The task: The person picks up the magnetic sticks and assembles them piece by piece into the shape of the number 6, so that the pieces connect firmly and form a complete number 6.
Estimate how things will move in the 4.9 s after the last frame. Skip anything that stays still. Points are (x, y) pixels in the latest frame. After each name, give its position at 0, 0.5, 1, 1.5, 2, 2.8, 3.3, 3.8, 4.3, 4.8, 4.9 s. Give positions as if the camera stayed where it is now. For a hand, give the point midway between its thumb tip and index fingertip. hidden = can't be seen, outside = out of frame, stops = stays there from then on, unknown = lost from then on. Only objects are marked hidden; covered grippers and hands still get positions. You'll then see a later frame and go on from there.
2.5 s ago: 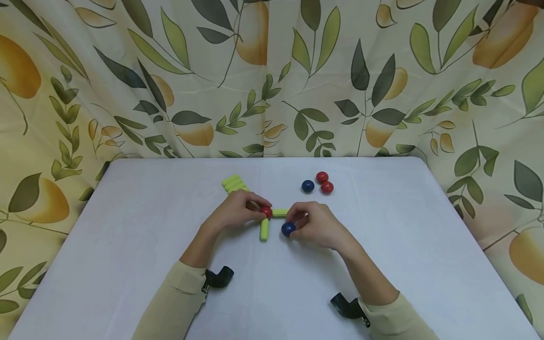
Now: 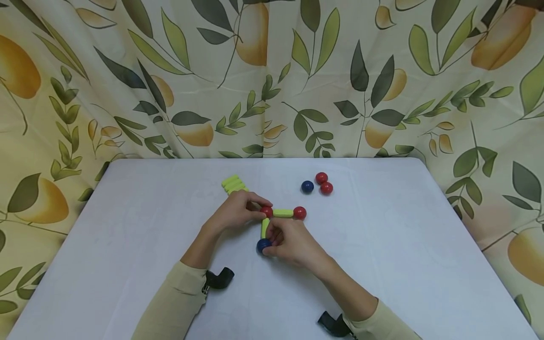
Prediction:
left hand: (278, 211) (278, 211) (279, 211) (278, 212) (279, 211) (278, 212) (263, 199) (254, 193) stops
right hand: (274, 245) (274, 245) (277, 243) (299, 218) (307, 210) stops

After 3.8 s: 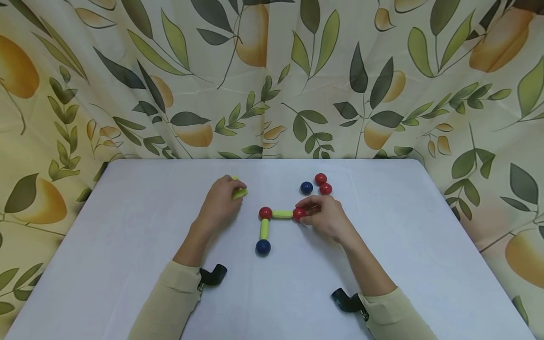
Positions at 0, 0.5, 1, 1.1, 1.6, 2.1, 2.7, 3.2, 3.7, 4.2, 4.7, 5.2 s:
lime green magnetic stick: (239, 194) (241, 194) (241, 195) (241, 195) (242, 194) (251, 200) (258, 239) (261, 249) (261, 257) (260, 265) (260, 269) (261, 270)
left hand: (253, 194) (253, 195) (252, 194) (251, 194) (253, 194) (264, 198) (270, 234) (272, 244) (272, 251) (271, 260) (270, 265) (271, 267)

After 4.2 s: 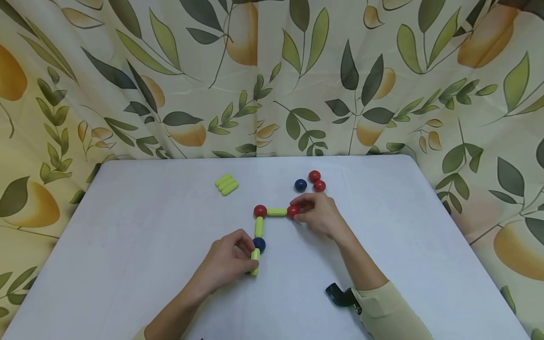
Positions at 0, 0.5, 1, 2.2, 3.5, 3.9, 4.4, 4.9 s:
left hand: (266, 257) (265, 262) (266, 264) (269, 263) (267, 259) (263, 227) (271, 209) (271, 211)

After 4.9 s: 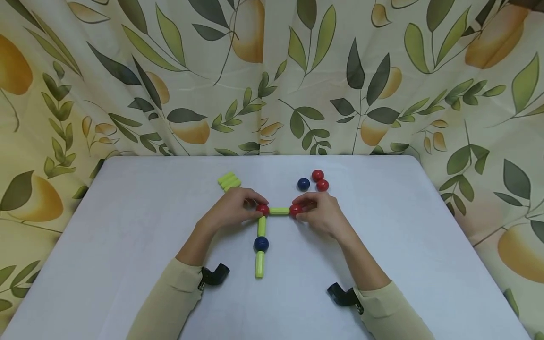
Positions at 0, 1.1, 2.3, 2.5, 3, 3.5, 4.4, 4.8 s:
red magnetic ball: (322, 185) (322, 185) (322, 186) (322, 186) (322, 186) (322, 191) (308, 223) (295, 238)
right hand: (304, 209) (306, 208) (333, 181) (332, 184) (331, 185) (331, 189) (317, 221) (303, 237)

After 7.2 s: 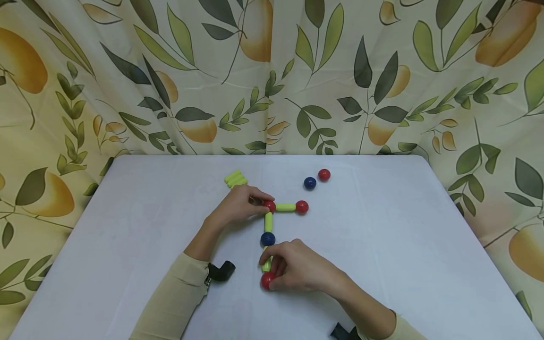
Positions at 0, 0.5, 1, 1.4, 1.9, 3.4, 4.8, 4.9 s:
right hand: (274, 277) (274, 275) (274, 274) (274, 274) (274, 274) (311, 202) stops

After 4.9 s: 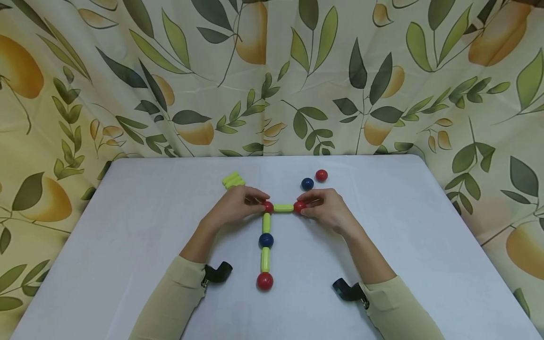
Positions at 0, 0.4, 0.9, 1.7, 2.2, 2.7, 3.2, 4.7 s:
lime green magnetic stick: (237, 184) (237, 185) (237, 186) (238, 187) (238, 187) (241, 190) (242, 192) (270, 210)
left hand: (276, 204) (265, 195) (249, 186) (251, 188) (250, 188) (251, 189) (252, 192) (285, 210)

